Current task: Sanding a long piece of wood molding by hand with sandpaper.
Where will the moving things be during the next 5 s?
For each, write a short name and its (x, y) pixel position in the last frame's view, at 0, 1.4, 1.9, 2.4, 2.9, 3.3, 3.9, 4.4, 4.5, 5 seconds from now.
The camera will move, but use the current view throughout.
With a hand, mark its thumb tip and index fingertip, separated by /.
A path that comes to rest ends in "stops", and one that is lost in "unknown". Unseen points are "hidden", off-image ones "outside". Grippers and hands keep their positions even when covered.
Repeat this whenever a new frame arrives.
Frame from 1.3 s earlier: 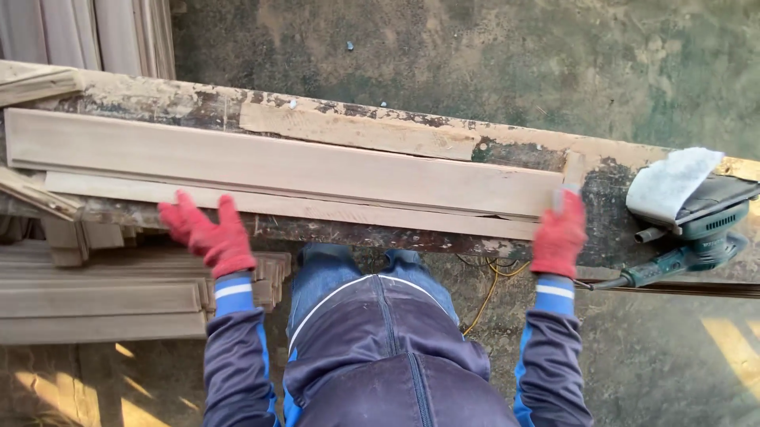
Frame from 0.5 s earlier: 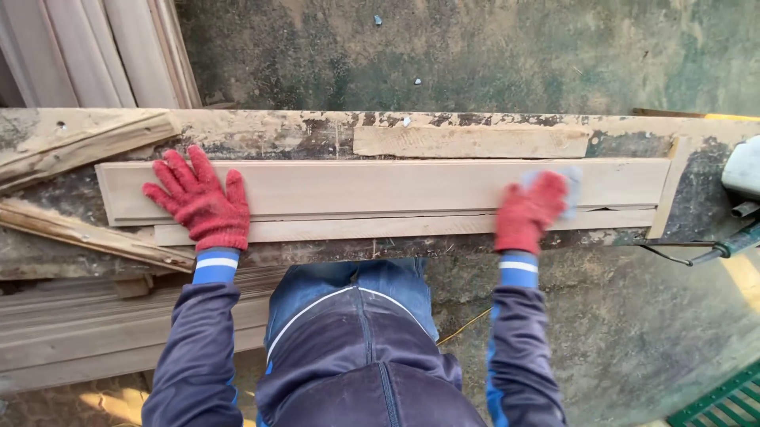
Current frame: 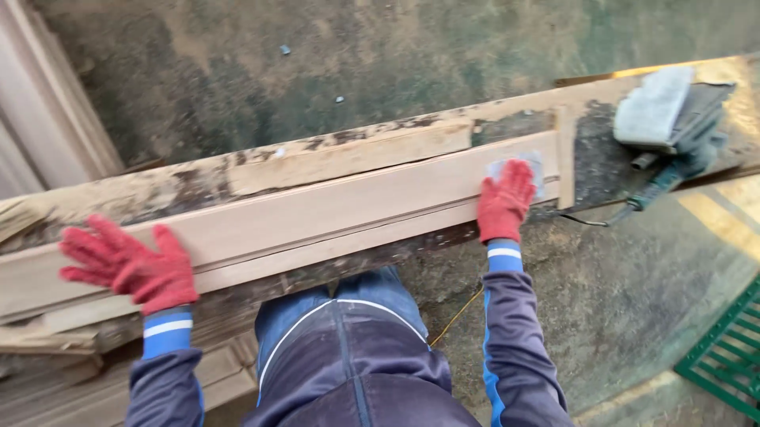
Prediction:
small gray-blue piece of sandpaper: (518, 176) (559, 142) (561, 141) (550, 150) (542, 164) (557, 176) (492, 172) (454, 185) (427, 201) (462, 185)
left hand: (162, 223)/(98, 208) (346, 176)/(304, 152) (344, 175)/(301, 153) stops
right hand: (471, 182)/(499, 160) (510, 155)/(535, 132) (514, 150)/(542, 128) (491, 163)/(523, 139) (487, 181)/(517, 154) (512, 189)/(533, 171) (449, 209)/(466, 174) (429, 223)/(437, 189) (415, 235)/(416, 203) (437, 222)/(437, 194)

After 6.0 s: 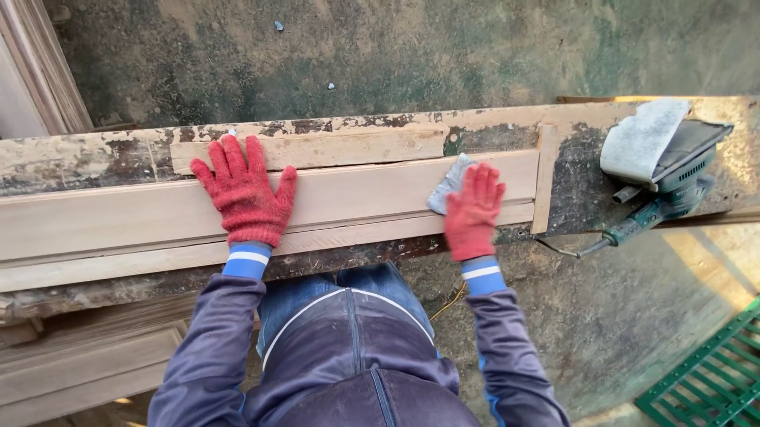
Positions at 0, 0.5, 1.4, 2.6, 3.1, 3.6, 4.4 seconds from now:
small gray-blue piece of sandpaper: (456, 186) (490, 183) (433, 185) (423, 196) (518, 170) (512, 159) (481, 193)
right hand: (442, 191)/(462, 163) (476, 189)/(501, 164) (421, 195)/(447, 164) (407, 209)/(427, 180) (515, 183)/(531, 162) (489, 170)/(515, 148) (470, 201)/(500, 181)

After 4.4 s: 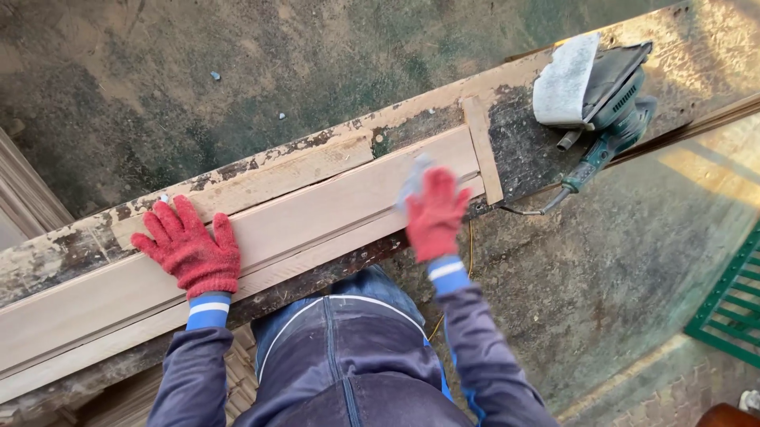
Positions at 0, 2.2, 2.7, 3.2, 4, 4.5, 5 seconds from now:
small gray-blue piece of sandpaper: (420, 184) (270, 228) (246, 218) (178, 245) (195, 271) (244, 222) (154, 275)
left hand: (225, 215)/(177, 195) outside outside outside outside outside outside
right hand: (413, 194)/(434, 167) (275, 243)/(271, 217) (238, 235)/(252, 206) (234, 236)/(188, 227) (196, 285)/(202, 254) (259, 247)/(256, 239) (145, 299)/(146, 260)

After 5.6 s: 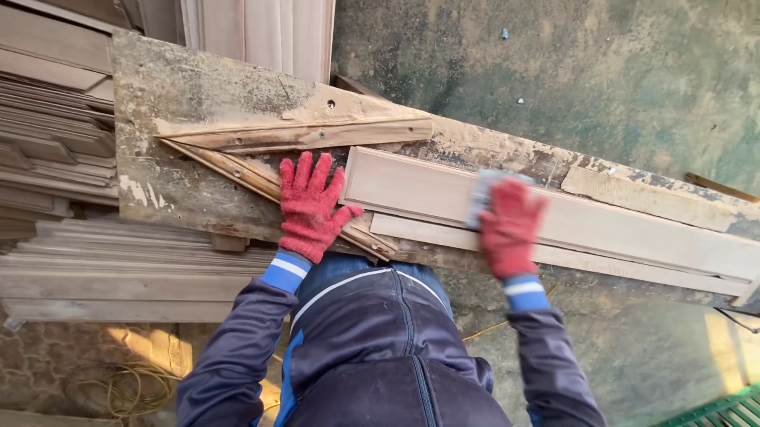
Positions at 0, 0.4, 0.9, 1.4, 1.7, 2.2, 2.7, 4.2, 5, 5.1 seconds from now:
small gray-blue piece of sandpaper: (496, 197) (359, 156) (500, 197) (442, 204) (371, 172) (400, 165) (557, 209) (553, 225) (631, 228) (562, 205)
left hand: (363, 213)/(342, 174) (359, 209)/(341, 177) (363, 212)/(342, 175) (359, 211)/(340, 175) (352, 210)/(340, 174) (359, 209)/(339, 187) stops
right hand: (472, 212)/(486, 179) (352, 191)/(358, 152) (471, 213)/(493, 184) (428, 235)/(429, 206) (349, 212)/(349, 180) (369, 197)/(374, 169) (522, 215)/(547, 194) (536, 238)/(547, 215) (598, 231)/(619, 213) (542, 224)/(559, 201)

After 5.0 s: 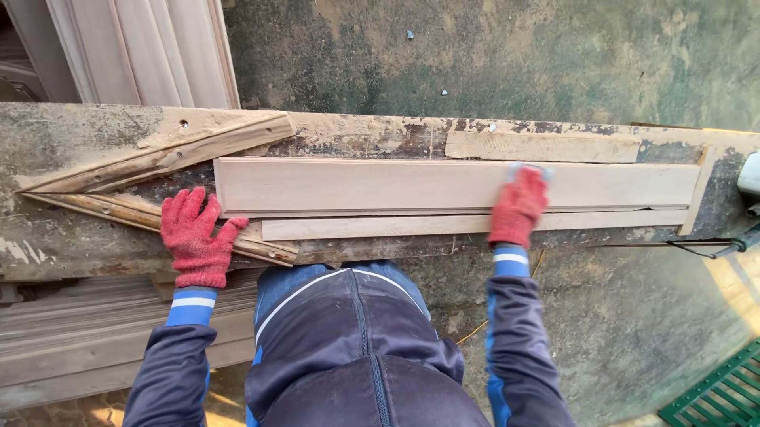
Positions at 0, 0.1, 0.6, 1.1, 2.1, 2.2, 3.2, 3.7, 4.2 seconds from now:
small gray-blue piece of sandpaper: (530, 177) (453, 170) (470, 186) (397, 174) (488, 191) (425, 187) (406, 227) (394, 230) (383, 225)
left hand: (250, 217)/(221, 198) (251, 217)/(222, 198) (248, 218)/(220, 199) (246, 218)/(218, 198) (245, 217)/(221, 199) (244, 217)/(220, 199) (361, 228)/(348, 187) (374, 239)/(374, 225) (362, 243)/(365, 241)
right hand: (502, 187)/(515, 165) (443, 193)/(447, 166) (456, 213)/(452, 192) (393, 205)/(383, 185) (450, 206)/(449, 186) (396, 213)/(390, 194) (432, 225)/(430, 208) (409, 237)/(408, 223) (379, 219)/(387, 213)

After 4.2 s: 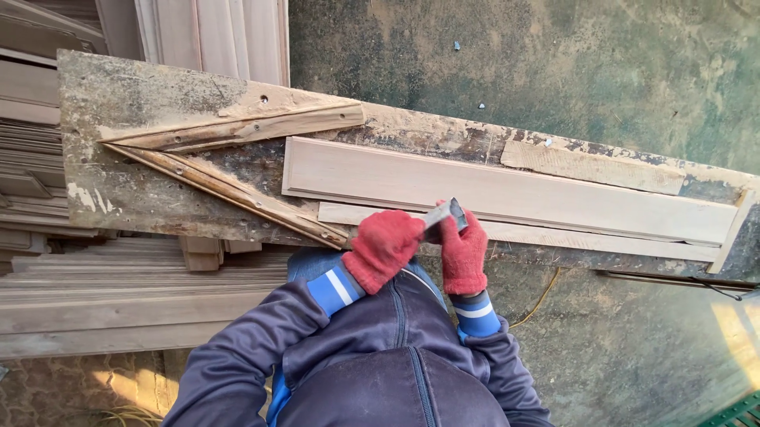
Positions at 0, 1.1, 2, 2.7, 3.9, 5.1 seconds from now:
small gray-blue piece of sandpaper: (441, 217) (364, 189) (352, 189) (427, 202) (508, 211) (614, 228)
left hand: (418, 232)/(421, 231) (283, 186)/(275, 191) (281, 185)/(278, 190) (276, 189)/(276, 188) (462, 148)/(439, 119) (548, 162)/(548, 132)
right hand: (439, 211)/(444, 207) (360, 197)/(369, 194) (357, 185)/(363, 191) (429, 191)/(434, 200) (520, 204)/(522, 211) (620, 226)/(629, 228)

